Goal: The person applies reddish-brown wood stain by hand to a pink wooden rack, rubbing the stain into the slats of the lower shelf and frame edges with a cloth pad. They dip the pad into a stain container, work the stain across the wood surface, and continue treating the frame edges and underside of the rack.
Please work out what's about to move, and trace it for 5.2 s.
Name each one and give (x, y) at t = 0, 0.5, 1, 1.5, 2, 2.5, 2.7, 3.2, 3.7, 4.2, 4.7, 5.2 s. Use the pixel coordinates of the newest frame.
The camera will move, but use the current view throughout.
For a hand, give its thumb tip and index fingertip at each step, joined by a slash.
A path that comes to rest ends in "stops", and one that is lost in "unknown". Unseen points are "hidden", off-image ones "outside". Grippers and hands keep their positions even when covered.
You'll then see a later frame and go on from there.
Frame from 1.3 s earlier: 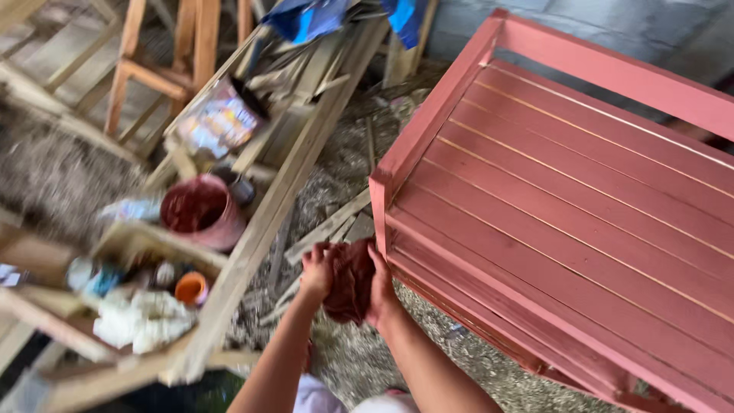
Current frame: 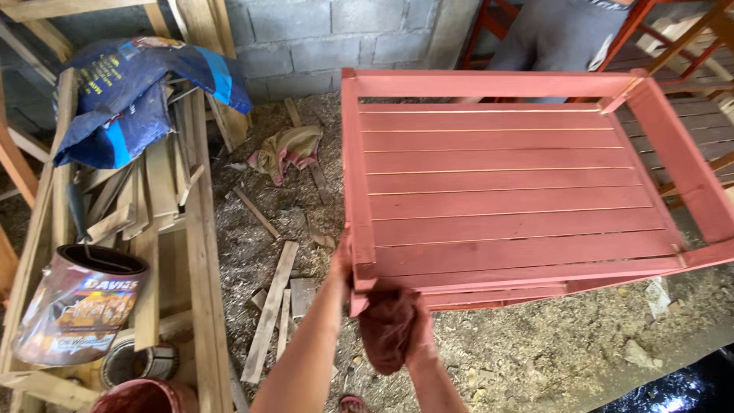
stain-soaked reddish-brown cloth: (387, 329) (384, 329) (299, 368) (312, 391) (335, 349) (326, 343) (332, 340) (343, 328) (361, 313) (371, 291) (385, 268) (402, 246)
pink slatted wooden rack: (505, 193) (496, 201) (435, 212) (432, 224) stops
left hand: (345, 223)/(370, 234) (322, 229)/(352, 243) (237, 253)/(282, 254) (211, 268)/(251, 264) (312, 326)/(320, 332) (311, 312)/(328, 317) (314, 307)/(333, 314) (321, 302)/(335, 300) (342, 300)/(336, 281) (340, 254)/(354, 250) (352, 226)/(366, 221) (377, 191)/(378, 196)
right hand: (411, 293)/(392, 292) (409, 289)/(382, 288) (317, 322)/(301, 319) (311, 352)/(313, 323) (369, 325)/(363, 315) (336, 327)/(341, 316) (343, 319)/(332, 315) (362, 315)/(333, 313) (390, 300)/(359, 289) (412, 283)/(365, 267) (434, 273)/(395, 249) (450, 228)/(413, 212)

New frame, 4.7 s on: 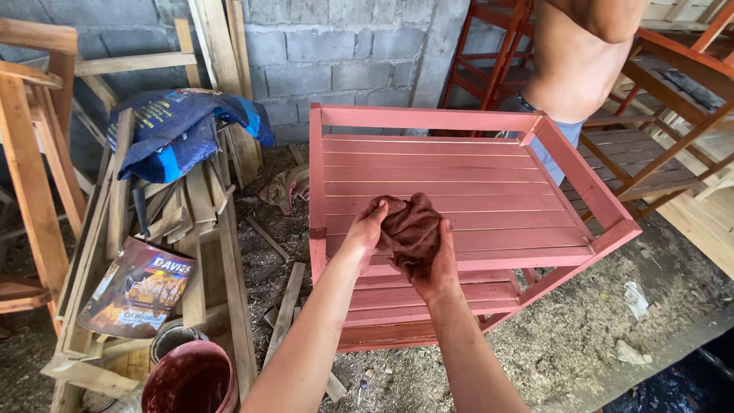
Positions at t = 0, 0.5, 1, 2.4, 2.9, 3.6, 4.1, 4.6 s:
stain-soaked reddish-brown cloth: (409, 232) (420, 216) (395, 134) (365, 108) (377, 120) (378, 123) (372, 138) (395, 132)
left hand: (384, 201)/(389, 205) (402, 173)/(397, 187) (403, 98)/(385, 117) (357, 78)/(355, 91) (372, 98)/(369, 113) (370, 108)/(372, 109) (364, 120)/(356, 129) (383, 118)/(381, 123)
right hand: (449, 221)/(416, 217) (456, 195)/(426, 190) (420, 113)/(400, 114) (391, 101)/(360, 102) (382, 98)/(375, 102) (376, 100)/(376, 107) (369, 119)/(377, 124) (397, 108)/(404, 120)

